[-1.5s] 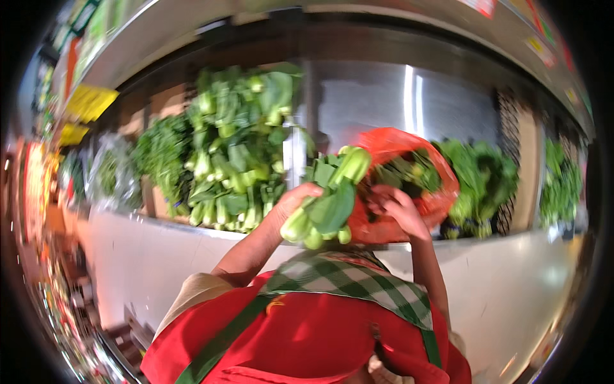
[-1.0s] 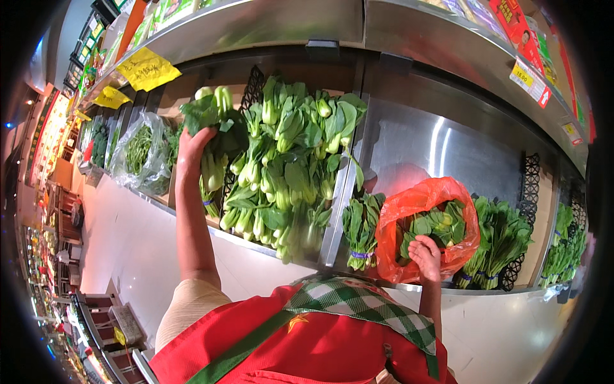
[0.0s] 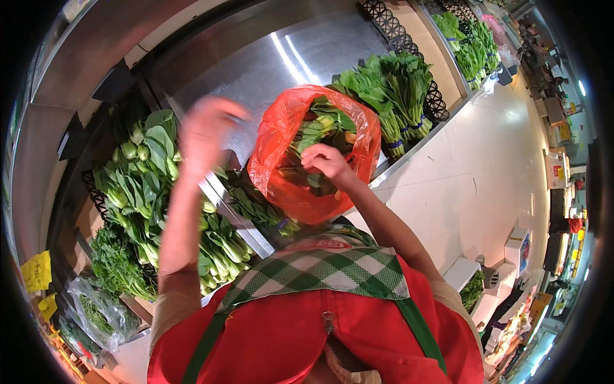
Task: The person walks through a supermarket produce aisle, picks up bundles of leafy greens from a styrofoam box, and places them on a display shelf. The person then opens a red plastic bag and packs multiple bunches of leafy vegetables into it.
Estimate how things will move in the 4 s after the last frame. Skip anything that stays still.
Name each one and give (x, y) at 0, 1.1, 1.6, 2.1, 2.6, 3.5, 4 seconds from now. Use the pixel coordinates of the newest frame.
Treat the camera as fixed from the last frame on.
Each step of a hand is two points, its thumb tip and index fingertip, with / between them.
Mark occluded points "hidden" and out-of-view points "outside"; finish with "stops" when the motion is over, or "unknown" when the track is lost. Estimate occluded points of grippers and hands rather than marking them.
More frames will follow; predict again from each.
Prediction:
red plastic bag: (313, 152) (316, 153) (322, 133) (312, 152) (317, 149) stops
bunch of bok choy: hidden (318, 112) (308, 151) (262, 197) (250, 180) (99, 185) hidden
left hand: (221, 126)/(229, 120) (284, 161)/(281, 137) (328, 168)/(309, 148) (253, 204)/(270, 183) (226, 186)/(252, 162) (96, 180)/(97, 175) (104, 169)/(101, 164)
right hand: (316, 159)/(310, 156) (323, 120)/(317, 106) (319, 157)/(301, 147) (331, 204)/(328, 200) (309, 182)/(299, 168) (301, 173)/(295, 158) (338, 169)/(336, 157)

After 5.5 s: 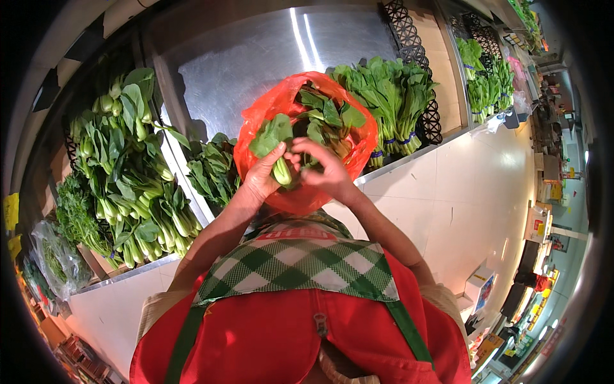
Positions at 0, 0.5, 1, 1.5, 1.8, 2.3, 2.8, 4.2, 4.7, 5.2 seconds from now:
bunch of bok choy: (275, 146) (296, 160) (303, 160) (297, 155) (295, 156) (312, 178) (317, 176) (403, 112) (430, 117) (385, 121)
left hand: (278, 143)/(292, 149) (302, 173)/(291, 166) (314, 172)/(303, 162) (313, 170)/(308, 154) (307, 164)/(303, 154) (305, 162)/(307, 153) (306, 167)/(309, 159) (284, 158)/(285, 145) (294, 169)/(295, 153) (327, 182)/(362, 171)
right hand: (310, 166)/(305, 146) (322, 172)/(342, 137) (324, 161)/(325, 141) (319, 178)/(315, 160) (325, 121)/(335, 109) (349, 112)/(344, 105) (332, 137)/(339, 127) (405, 115)/(399, 106) (413, 130)/(419, 117) (350, 195)/(355, 181)

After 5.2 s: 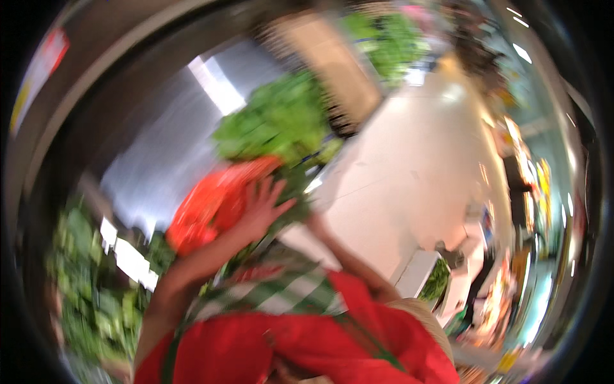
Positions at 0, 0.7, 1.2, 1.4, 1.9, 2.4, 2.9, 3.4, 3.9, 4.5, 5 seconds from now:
red plastic bag: (217, 204) (206, 224) (206, 224) (206, 224) (229, 198) (230, 201) (218, 208) (223, 204) (209, 212) (224, 209) (212, 215)
bunch of bok choy: (284, 148) (239, 181) (224, 179) (203, 183) (124, 245) (55, 285) hidden hidden hidden hidden hidden
small bok choy head: hidden hidden hidden hidden (272, 186) (272, 186) (272, 186) (272, 186) (272, 186) (293, 165) (272, 197)
left hand: (266, 224)/(291, 200) (237, 189)/(231, 167) (223, 181)/(216, 165) (181, 178)/(200, 163) (102, 273)/(100, 248) (41, 267)/(36, 262) (46, 249)/(38, 247) (223, 262)/(229, 257) (208, 209)/(211, 198) (234, 254)/(239, 244) (233, 228)/(222, 201)
right hand: (295, 222)/(295, 207) (246, 201)/(258, 168) (226, 211)/(225, 167) (245, 158)/(239, 140) (261, 208)/(251, 194) (261, 204)/(253, 199) (256, 218)/(251, 209) (236, 256)/(225, 252) (263, 236)/(258, 222) (297, 188)/(289, 179) (278, 227)/(269, 210)

